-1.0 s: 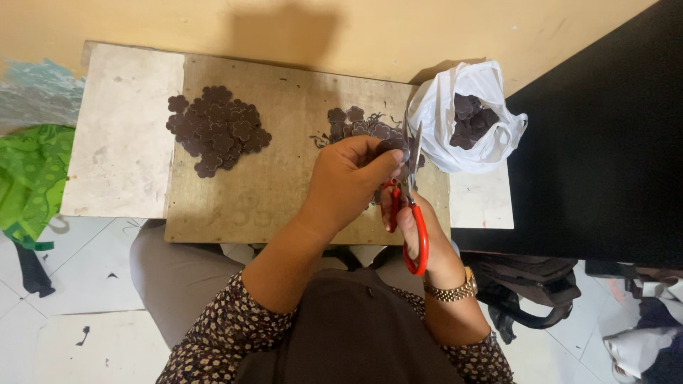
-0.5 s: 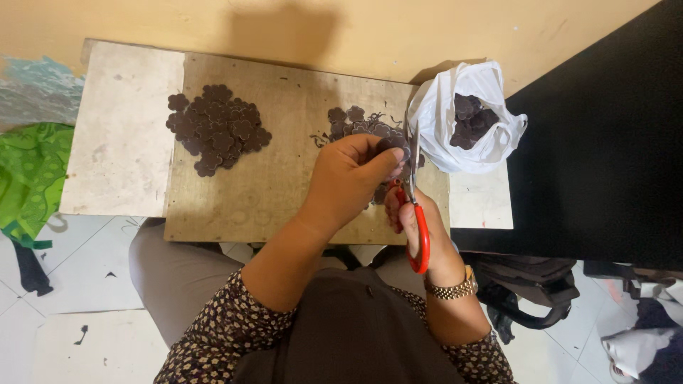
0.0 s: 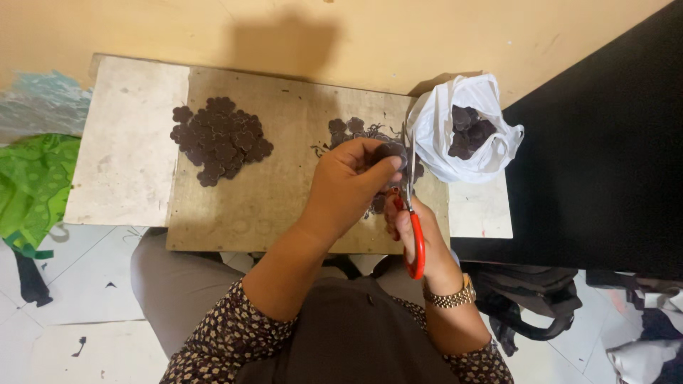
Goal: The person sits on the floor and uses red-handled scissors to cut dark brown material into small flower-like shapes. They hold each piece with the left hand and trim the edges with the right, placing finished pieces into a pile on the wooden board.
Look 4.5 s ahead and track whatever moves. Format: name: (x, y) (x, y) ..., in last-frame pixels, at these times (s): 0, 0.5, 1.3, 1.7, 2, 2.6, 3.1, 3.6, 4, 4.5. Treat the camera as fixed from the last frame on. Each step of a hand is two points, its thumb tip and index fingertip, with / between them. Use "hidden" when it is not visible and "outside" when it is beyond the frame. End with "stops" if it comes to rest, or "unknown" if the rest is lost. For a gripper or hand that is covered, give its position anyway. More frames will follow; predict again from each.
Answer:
left hand: (393, 162)/(394, 157) (397, 165)/(394, 157) (395, 171)/(385, 145) (394, 170)/(382, 145) (397, 167)/(387, 147) (397, 169)/(391, 179) (398, 169)/(391, 183) (397, 168)/(395, 176) (395, 166)/(391, 178) (390, 161)/(387, 178)
right hand: (403, 215)/(383, 207) (404, 215)/(382, 200) (403, 223)/(388, 218) (403, 219)/(394, 226) (402, 218)/(390, 219) (408, 226)/(379, 210) (405, 224)/(377, 211) stops

